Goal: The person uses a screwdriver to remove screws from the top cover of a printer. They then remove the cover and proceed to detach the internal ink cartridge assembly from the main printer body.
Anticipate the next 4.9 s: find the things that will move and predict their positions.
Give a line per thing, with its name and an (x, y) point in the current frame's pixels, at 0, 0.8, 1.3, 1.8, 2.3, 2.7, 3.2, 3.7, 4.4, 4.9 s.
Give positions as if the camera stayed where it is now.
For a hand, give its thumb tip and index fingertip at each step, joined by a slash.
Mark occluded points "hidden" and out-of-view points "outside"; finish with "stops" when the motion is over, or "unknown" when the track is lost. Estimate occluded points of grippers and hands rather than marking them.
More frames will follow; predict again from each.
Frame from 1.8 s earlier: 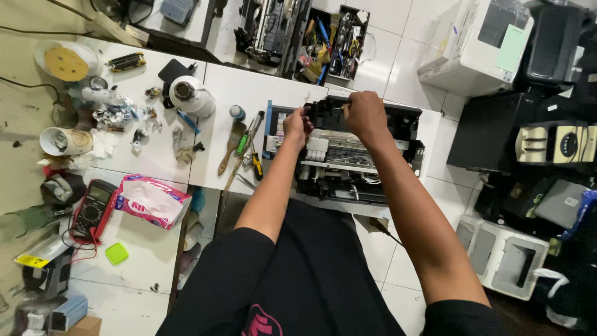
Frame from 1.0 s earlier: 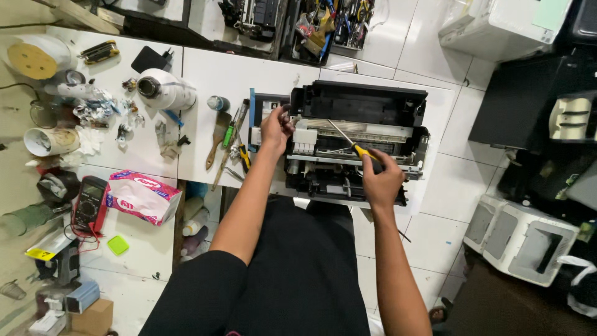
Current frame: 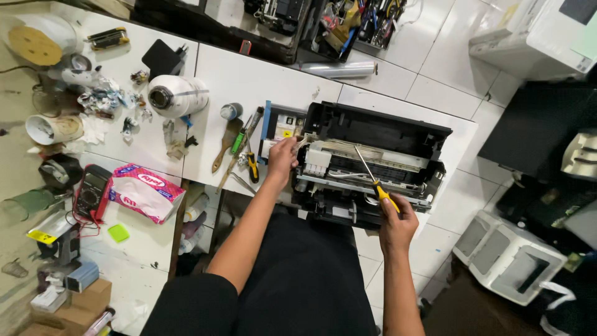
long yellow-and-black screwdriver: (377, 185) (424, 207) (432, 224) (413, 214) (431, 219) (427, 222) (424, 227) (408, 227) (403, 219) (401, 216)
open black printer body: (371, 166) (368, 166) (371, 170) (368, 170) (373, 179) (366, 181) (368, 188) (367, 183) stops
left hand: (295, 138)/(299, 142) (322, 174)/(304, 141) (336, 185)/(337, 187) (356, 192)/(349, 181) (366, 202)/(358, 188) (363, 203)/(355, 191) (364, 209)/(353, 198) (358, 209)/(351, 197) (365, 211)/(360, 193) (343, 177)/(352, 166)
right hand: (385, 199)/(392, 195) (450, 189)/(451, 195) (426, 211)/(443, 191) (386, 201)/(393, 197) (405, 215)/(405, 204) (401, 220)/(400, 207) (402, 225)/(398, 211) (389, 221)/(391, 213) (388, 218)/(391, 207) (388, 219)/(390, 205)

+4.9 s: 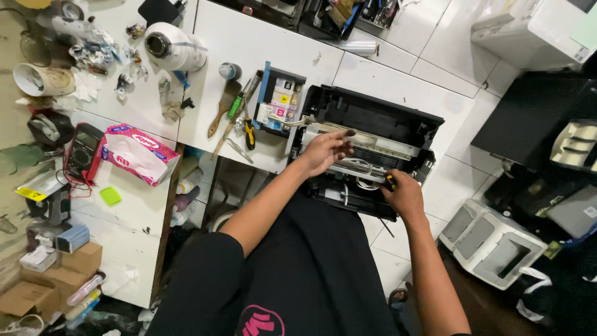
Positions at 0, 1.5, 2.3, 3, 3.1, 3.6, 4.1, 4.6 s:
long yellow-and-black screwdriver: (396, 187) (353, 160) (339, 132) (344, 148) (346, 154) (321, 152) (340, 136) (324, 133)
left hand: (342, 144)/(351, 132) (306, 130)/(314, 133) (310, 140)/(316, 133) (315, 138)/(316, 131) (321, 143)/(323, 137) (333, 146)/(324, 149) (345, 157)/(340, 143) (326, 158)/(320, 149)
right hand: (383, 189)/(386, 175) (356, 173)/(358, 161) (338, 143)/(341, 131) (345, 162)/(350, 151) (345, 169)/(353, 157) (320, 178)/(334, 175) (324, 166)/(338, 157) (309, 162)/(315, 156)

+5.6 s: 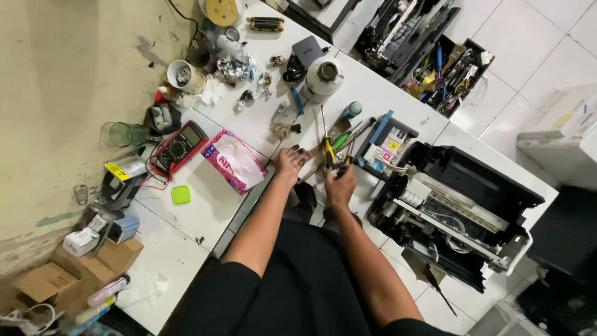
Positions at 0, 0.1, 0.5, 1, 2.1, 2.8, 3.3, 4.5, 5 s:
metal tweezers: (335, 175) (332, 178) (330, 176) (380, 180) (462, 215) (460, 220) (470, 220) (439, 170) (438, 167)
left hand: (289, 147)/(299, 145) (289, 145)/(298, 144) (296, 148)/(302, 147) (301, 150)/(305, 150) (423, 187)/(420, 173) (441, 204)/(443, 196) (453, 207)/(452, 203) (425, 176)/(421, 175) (424, 175)/(421, 174)
right hand: (331, 173)/(340, 167) (327, 178)/(335, 176) (328, 183)/(333, 181) (381, 193)/(382, 187) (453, 223)/(454, 221) (448, 217)/(450, 222) (449, 216)/(455, 216) (440, 174)/(438, 176) (438, 172)/(443, 172)

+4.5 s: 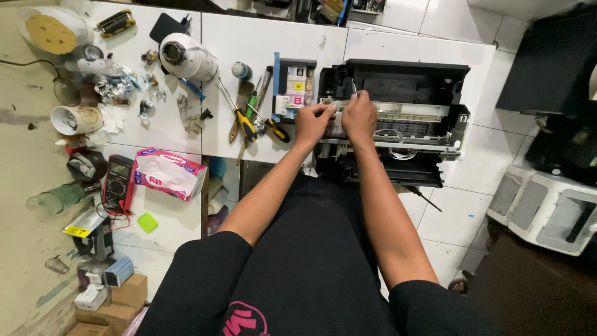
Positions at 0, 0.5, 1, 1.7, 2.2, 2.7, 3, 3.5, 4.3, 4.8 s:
left hand: (337, 107)/(335, 107) (336, 106)/(334, 106) (333, 104)/(333, 104) (328, 104)/(327, 104) (329, 104)/(327, 104) (330, 104)/(328, 104) (328, 104)/(328, 104) (322, 104)/(321, 103) stops

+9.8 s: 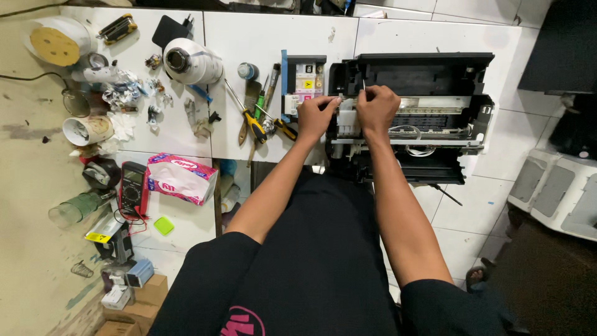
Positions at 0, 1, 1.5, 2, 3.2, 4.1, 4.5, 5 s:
metal tweezers: (365, 89) (370, 85) (392, 95) (427, 116) (495, 123) (405, 127) (529, 157) (533, 130)
left hand: (340, 98)/(339, 97) (340, 93)/(340, 92) (362, 78)/(366, 73) (422, 61)/(451, 62) (395, 99)/(418, 92) (363, 108)/(379, 112) (488, 87)/(478, 105) (383, 2)/(369, 20)
right hand: (361, 92)/(363, 91) (368, 92)/(369, 89) (394, 111)/(397, 106) (425, 133)/(434, 129) (488, 133)/(495, 124) (379, 126)/(388, 125) (498, 151)/(502, 151) (511, 132)/(505, 140)

